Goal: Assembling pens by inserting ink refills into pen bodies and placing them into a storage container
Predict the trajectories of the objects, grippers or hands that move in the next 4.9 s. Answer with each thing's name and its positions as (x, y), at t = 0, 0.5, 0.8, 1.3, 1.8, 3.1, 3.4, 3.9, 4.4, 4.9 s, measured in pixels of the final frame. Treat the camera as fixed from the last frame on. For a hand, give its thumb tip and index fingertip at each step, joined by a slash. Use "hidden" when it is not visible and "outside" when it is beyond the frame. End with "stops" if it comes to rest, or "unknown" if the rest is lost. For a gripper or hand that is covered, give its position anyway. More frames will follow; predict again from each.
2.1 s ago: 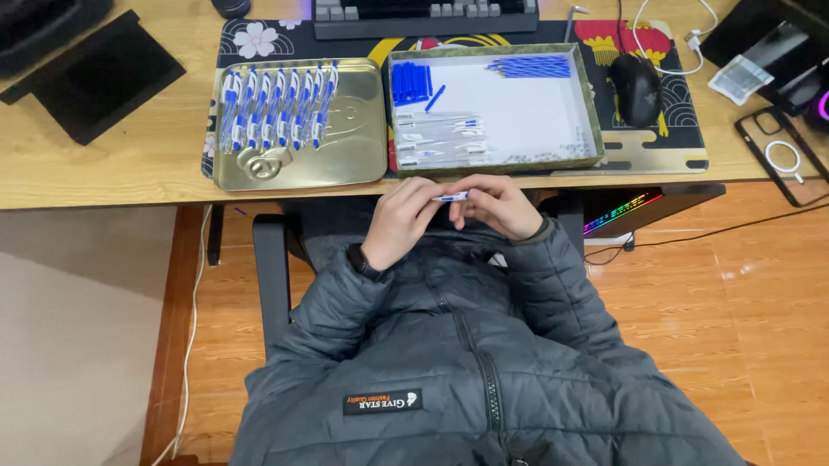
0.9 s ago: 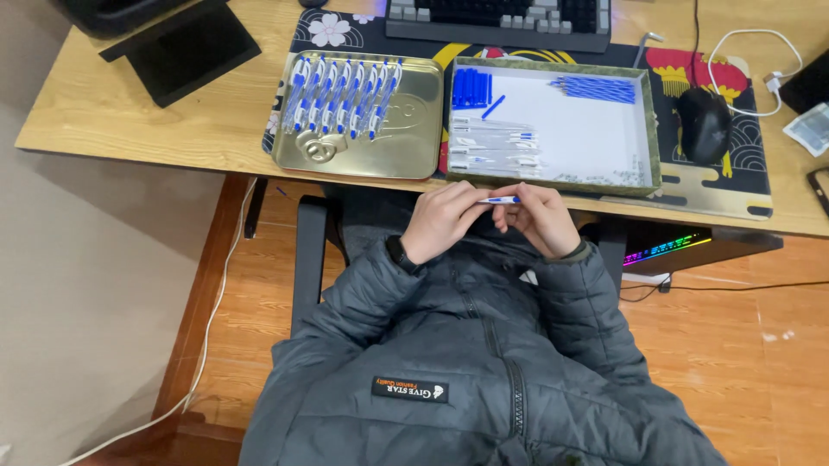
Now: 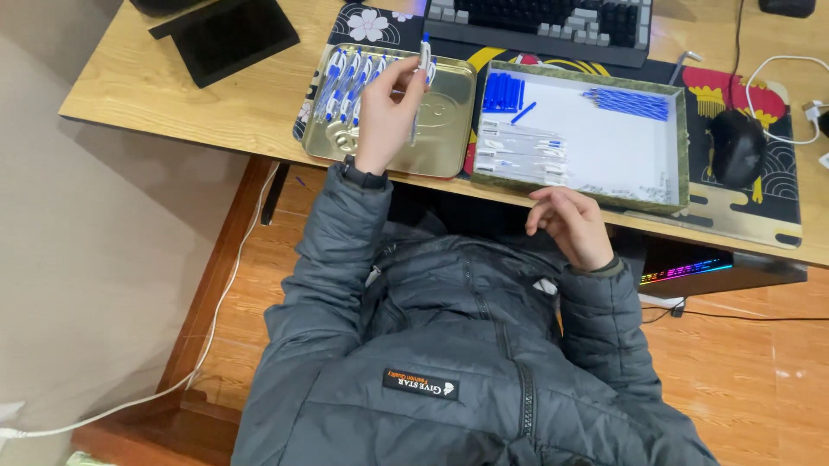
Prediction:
clear pen with white and blue clip: (420, 85) (452, 119) (454, 118) (433, 104) (425, 95) (428, 101) stops
clear pen body with white clip: hidden hidden hidden hidden hidden (491, 155) (468, 160) (463, 171) stops
left hand: (421, 76)/(425, 61) (448, 125)/(444, 115) (440, 136)/(438, 128) (431, 123)/(424, 120) (431, 120)/(421, 111) (487, 170)/(475, 130) (470, 159)/(476, 152) (469, 157)/(470, 165) (470, 158)/(471, 168) (473, 161)/(479, 165)
right hand: (553, 196)/(530, 197) (554, 196)/(533, 195) (553, 194)/(531, 195) (548, 194)/(531, 196) (561, 185)/(547, 184) (504, 155)/(499, 148) (547, 144)/(544, 135) (627, 198)/(640, 182) (644, 191)/(647, 194) (639, 185)/(638, 179)

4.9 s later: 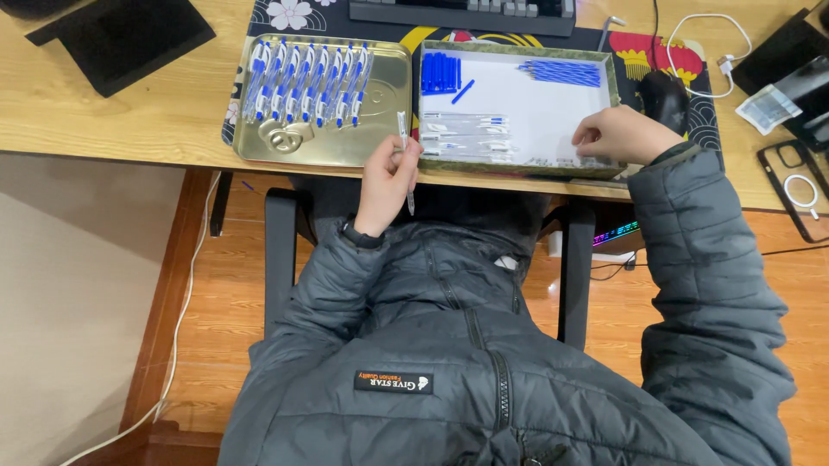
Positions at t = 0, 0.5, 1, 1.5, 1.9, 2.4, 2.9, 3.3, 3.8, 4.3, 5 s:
clear pen body with white clip: (407, 162) (424, 166) (432, 178) (437, 180) (435, 178) (430, 172) (435, 175) (429, 176) (408, 161) stops
thin blue ink refill: hidden hidden hidden hidden hidden hidden hidden (564, 79) (501, 133) (483, 140) (474, 145)
left hand: (414, 146)/(421, 150) (441, 167)/(448, 165) (445, 179)/(458, 161) (447, 183)/(459, 161) (448, 180)/(459, 156) (439, 175)/(440, 167) (443, 179)/(443, 172) (444, 179)/(446, 168) (421, 160)/(421, 153) stops
right hand: (579, 153)/(578, 147) (525, 142)/(519, 135) (473, 171)/(467, 164) (475, 177)/(466, 160) (485, 169)/(473, 145) (576, 87)/(581, 90) (570, 79)/(579, 78) (565, 79)/(567, 80) (515, 133)/(512, 133) (502, 136)/(498, 134) (501, 138)/(498, 138)

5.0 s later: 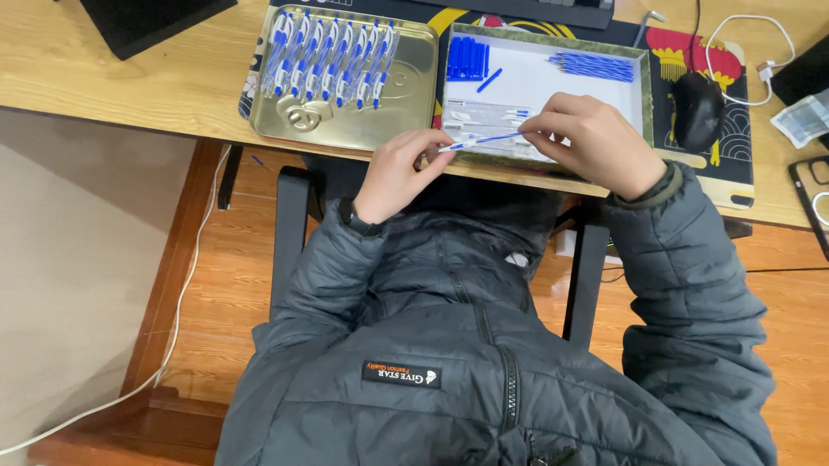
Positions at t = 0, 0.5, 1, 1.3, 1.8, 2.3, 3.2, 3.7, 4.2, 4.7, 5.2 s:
clear pen body with white clip: (437, 153) (421, 135) (424, 139) (430, 139) (425, 148) (427, 148) (429, 141) (440, 144) (475, 175) stops
blue pen plunger tube: (490, 80) (490, 80) (503, 83) (515, 73) (485, 108) (481, 107) (462, 123) (470, 146) (507, 179) (504, 181) (513, 179)
left hand: (450, 154)/(453, 142) (433, 135)/(433, 126) (439, 139)/(440, 131) (442, 144)/(444, 132) (444, 146)/(442, 135) (443, 146)/(441, 134) (437, 141)/(437, 129) (445, 145)/(449, 135) (481, 178)/(489, 168) stops
right hand: (531, 132)/(529, 132) (523, 44)/(519, 46) (508, 84)/(508, 83) (511, 77)/(512, 74) (492, 98)/(490, 86) (487, 97)/(490, 85) (472, 119)/(467, 106) (473, 146)/(470, 134) (516, 179)/(489, 172) (514, 182)/(495, 173) (530, 169)/(500, 171)

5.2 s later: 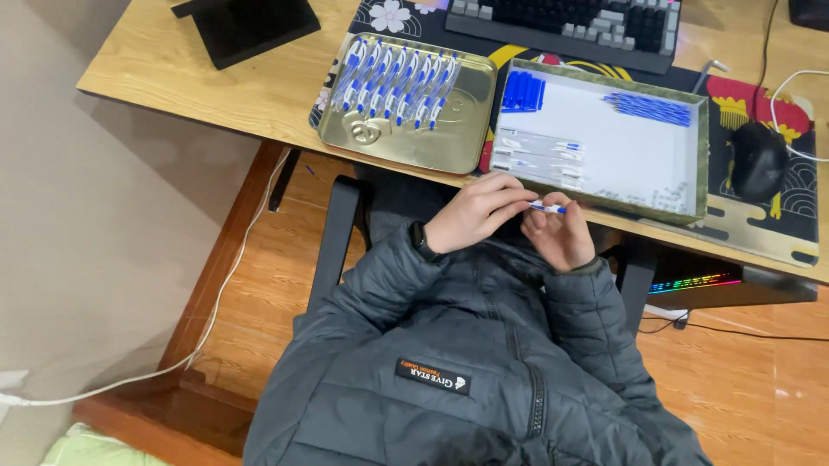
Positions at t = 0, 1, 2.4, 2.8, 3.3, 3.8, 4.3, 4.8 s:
clear pen body with white clip: (525, 205) (503, 156) (455, 73) (459, 88) stops
clear pen body with white clip: hidden hidden hidden (544, 135) (542, 132) (547, 134) (526, 133) (502, 170)
left hand: (527, 203)/(536, 197) (501, 166)/(514, 156) (459, 87)/(459, 78) (507, 135)/(513, 116) (506, 179)/(516, 170) (507, 180)/(517, 173) (512, 174)/(527, 155) (510, 172)/(515, 161)
right hand: (576, 204)/(546, 202) (600, 199)/(554, 181) (578, 193)/(558, 196) (578, 121)/(569, 117) (565, 138)/(566, 130) (583, 128)/(578, 134) (555, 135)/(552, 116) (635, 119)/(630, 106)

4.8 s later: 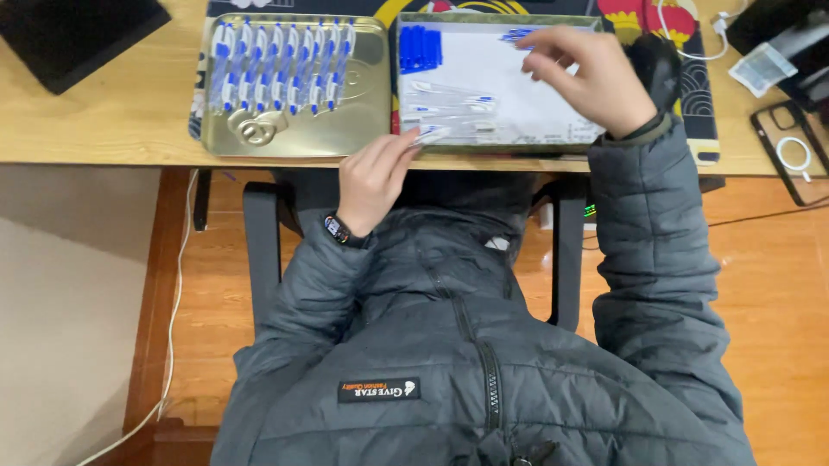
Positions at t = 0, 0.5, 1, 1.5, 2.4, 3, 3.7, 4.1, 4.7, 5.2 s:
clear pen body with white clip: (407, 146) (416, 148) (410, 145) (412, 152) (398, 150) (385, 140) (393, 146) (389, 145) (391, 153) (390, 170)
thin blue ink refill: hidden hidden hidden hidden hidden hidden hidden (551, 43) (501, 91) (462, 136)
left hand: (416, 146)/(417, 133) (425, 149)/(422, 138) (429, 151)/(421, 134) (422, 154)/(429, 139) (413, 148)/(415, 133) (398, 138)/(398, 122) (407, 145)/(410, 127) (400, 145)/(405, 127) (403, 150)/(416, 122) (422, 160)/(426, 148)
right hand: (527, 60)/(519, 48) (589, 112)/(590, 119) (587, 101)/(590, 101) (477, 144)/(472, 134) (483, 85)/(477, 72) (525, 98)/(526, 94) (550, 52)/(556, 47) (554, 46)/(565, 46) (508, 93)/(503, 92) (473, 133)/(460, 130)

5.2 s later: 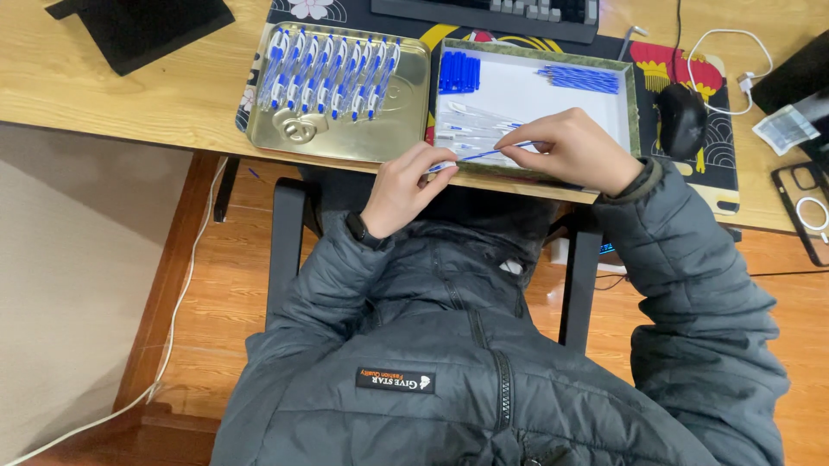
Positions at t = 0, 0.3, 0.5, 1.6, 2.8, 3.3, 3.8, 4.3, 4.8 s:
clear pen body with white clip: (422, 175) (420, 176) (422, 175) (408, 152) (396, 144) (410, 148) (431, 161) (440, 170) (435, 167)
blue pen plunger tube: hidden hidden hidden (481, 74) (478, 79) (505, 88) (497, 123) (482, 151) (477, 152)
left hand: (454, 170)/(459, 158) (454, 170)/(457, 162) (455, 169)/(459, 160) (425, 147)/(422, 123) (410, 135)/(411, 118) (422, 141)/(425, 126) (447, 161)/(455, 143) (463, 168)/(469, 155) (458, 165)/(463, 149)
right hand: (505, 149)/(493, 145) (503, 156)/(490, 154) (501, 156)/(486, 153) (541, 144)/(541, 136) (496, 80)/(482, 77) (512, 90)/(502, 83) (491, 124)/(491, 109) (482, 151)/(486, 143) (476, 154)/(482, 148)

